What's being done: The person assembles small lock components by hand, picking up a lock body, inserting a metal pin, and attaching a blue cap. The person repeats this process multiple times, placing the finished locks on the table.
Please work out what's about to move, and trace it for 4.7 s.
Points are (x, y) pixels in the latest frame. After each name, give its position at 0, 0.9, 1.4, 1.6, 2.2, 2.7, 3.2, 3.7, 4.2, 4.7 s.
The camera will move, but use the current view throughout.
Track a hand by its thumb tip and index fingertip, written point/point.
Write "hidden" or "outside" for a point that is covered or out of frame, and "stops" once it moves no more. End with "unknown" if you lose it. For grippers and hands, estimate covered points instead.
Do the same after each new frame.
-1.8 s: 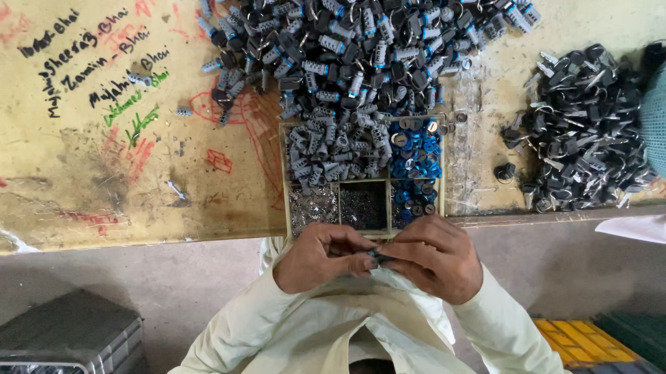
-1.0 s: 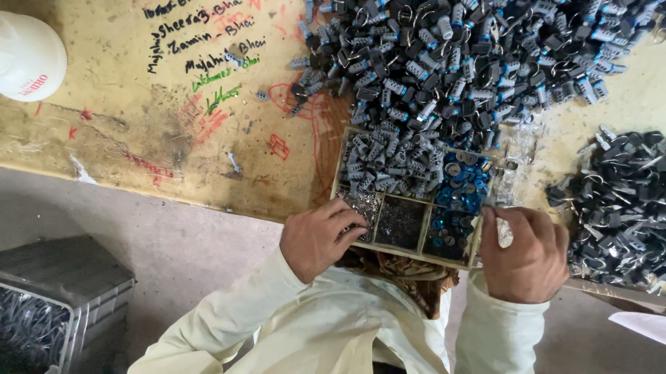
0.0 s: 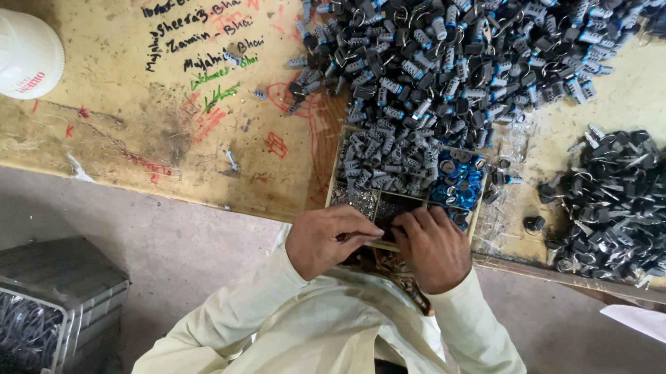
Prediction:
small metal pin: hidden hidden hidden hidden (407, 248) (409, 256) (405, 258) (405, 255) (409, 262) (412, 251)
left hand: (366, 243)/(376, 233) (368, 221)/(372, 204) (388, 230)/(391, 219) (392, 242)/(396, 232) (398, 249)/(406, 243) (398, 255)/(404, 251) (393, 256)/(401, 249) (395, 262)/(400, 250) (395, 264)/(405, 252) (400, 254)/(404, 242)
right hand: (395, 230)/(400, 222) (404, 240)/(399, 225) (402, 241)/(410, 230) (404, 253)/(410, 245) (420, 262)/(417, 254) (417, 268)/(415, 261) (411, 268)/(411, 262) (410, 263)/(420, 253) (415, 267)/(415, 258) (418, 255)/(429, 250)

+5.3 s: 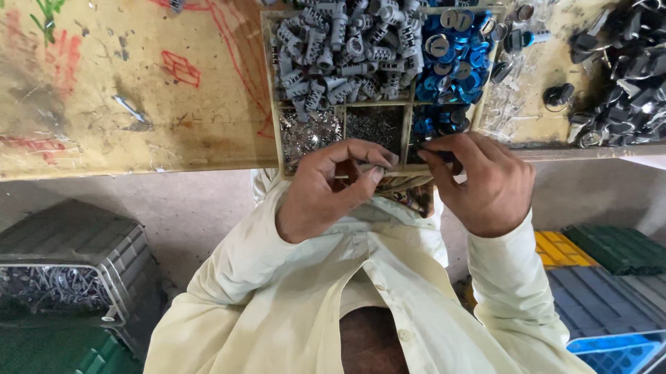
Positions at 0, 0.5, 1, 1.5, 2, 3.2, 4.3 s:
grey lock body: hidden hidden hidden hidden hidden (383, 177) (403, 182)
small metal pin: (384, 169) (424, 172) (412, 170) (401, 168) (366, 180) (376, 175) hidden
left hand: (374, 176)/(382, 165) (413, 177)/(422, 172) (396, 174)/(409, 168) (389, 179)/(391, 175) (358, 195)/(355, 178) (375, 192)/(360, 175) (393, 201)/(402, 175)
right hand: (428, 151)/(437, 145) (431, 178)/(446, 174) (412, 182)/(427, 182) (403, 174)/(418, 176) (377, 192)/(380, 183) (397, 173)/(400, 171) (457, 131)/(471, 123)

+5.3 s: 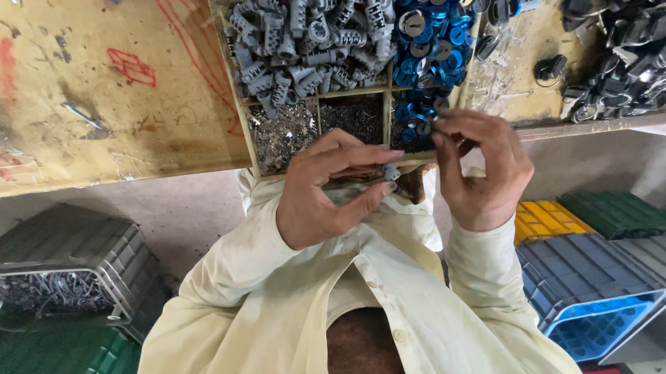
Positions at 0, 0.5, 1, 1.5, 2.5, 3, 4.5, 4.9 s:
blue-capped lock with black keys: (502, 8) (502, 8) (521, 57) (541, 107) (416, 173) (367, 186) hidden hidden
grey lock body: (390, 172) (393, 174) (392, 206) (397, 190) (356, 209) (353, 200) hidden hidden
blue lock cap: (433, 123) (406, 175) (406, 208) (411, 193) (371, 212) hidden hidden hidden
left hand: (379, 192)/(389, 157) (383, 186)/(392, 156) (396, 225)/(403, 195) (395, 203)/(410, 180) (356, 223)/(362, 202) (359, 206)/(368, 196) (295, 167)/(286, 153) (294, 192)/(304, 186)
right hand: (440, 141)/(446, 131) (412, 178)/(411, 165) (421, 199)/(411, 175) (528, 122)/(552, 104) (404, 207)/(440, 196) (395, 209)/(407, 207) (345, 151)/(347, 140) (340, 149)/(345, 138)

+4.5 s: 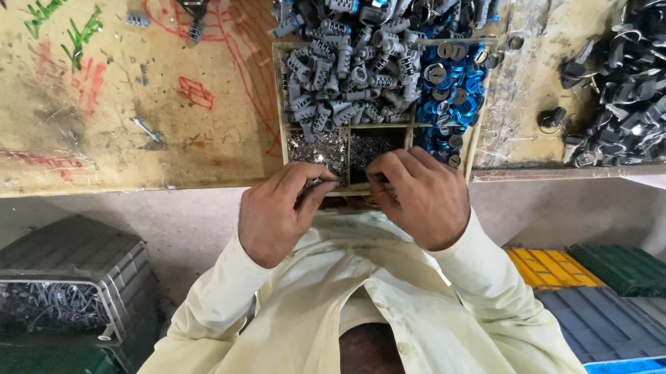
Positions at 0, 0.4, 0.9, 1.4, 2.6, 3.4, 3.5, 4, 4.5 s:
small metal pin: hidden (331, 213) (339, 202) (376, 180) (363, 171) (388, 186) (391, 187) (389, 194) (389, 201)
left hand: (331, 186)/(325, 173) (327, 208)/(336, 204) (327, 209)/(333, 198) (363, 190)/(368, 175) (352, 179)/(355, 165) (375, 190)/(379, 178) (377, 191)/(382, 180) (374, 194)/(382, 185) (376, 207)/(384, 191)
right hand: (373, 178)/(377, 168) (369, 176)/(375, 166) (375, 182)/(377, 170) (389, 187)/(396, 174) (378, 175)/(380, 163) (404, 192)/(409, 184) (401, 196)/(407, 189) (403, 194)/(403, 194) (394, 208)/(410, 200)

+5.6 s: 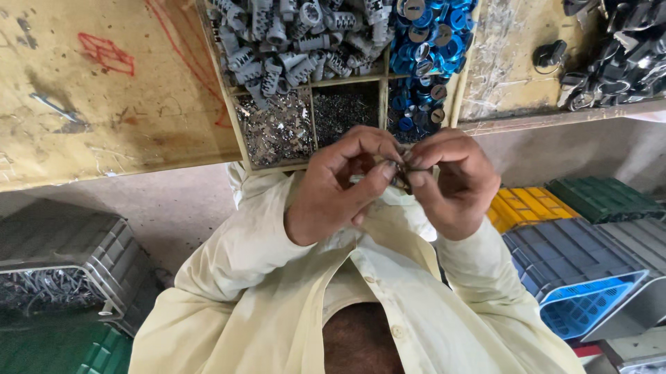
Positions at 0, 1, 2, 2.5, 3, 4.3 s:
grey lock body: hidden hidden (375, 157) (371, 175) (352, 167) (387, 172)
small metal pin: (401, 166) (379, 151) (336, 164) (355, 170) hidden hidden
left hand: (383, 178)/(390, 165) (366, 157)/(377, 146) (327, 175)/(320, 163) (347, 183)/(341, 169) (351, 177)/(327, 161) (379, 187)/(395, 155)
right hand: (413, 164)/(426, 157) (386, 158)/(402, 158) (373, 160)/(399, 127) (379, 174)/(386, 159) (371, 160)/(364, 153) (404, 173)/(419, 153)

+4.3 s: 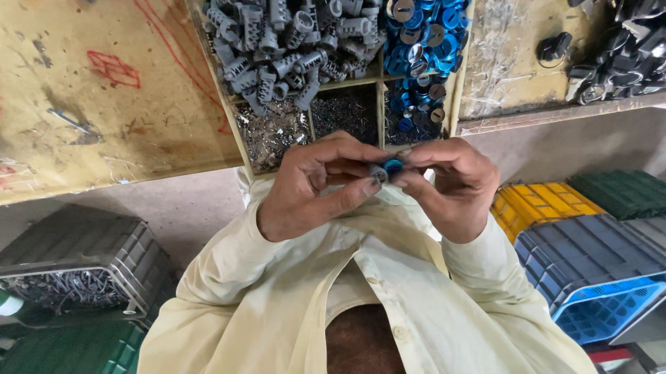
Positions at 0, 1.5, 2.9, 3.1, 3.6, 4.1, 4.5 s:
grey lock body: (379, 175) (421, 171) hidden hidden (567, 77) (586, 54) (586, 54)
blue lock cap: (392, 165) (436, 176) (442, 214) (462, 191) (521, 124) (596, 37) (596, 37)
pair of black keys on a ring: hidden (586, 78) (495, 191) (479, 185) (585, 27) (609, 9) (609, 9)
left hand: (371, 189)/(387, 156) (414, 188)/(426, 165) (402, 210)/(410, 205) (440, 207)/(423, 209) (307, 143)/(299, 121) (301, 150)/(286, 136) (313, 146)/(310, 130)
right hand: (400, 173)/(414, 153) (574, 77)/(628, 61) (457, 221)/(480, 196) (472, 220)/(484, 191) (533, 59)/(542, 56) (374, 131)/(379, 115) (367, 140)/(376, 128)

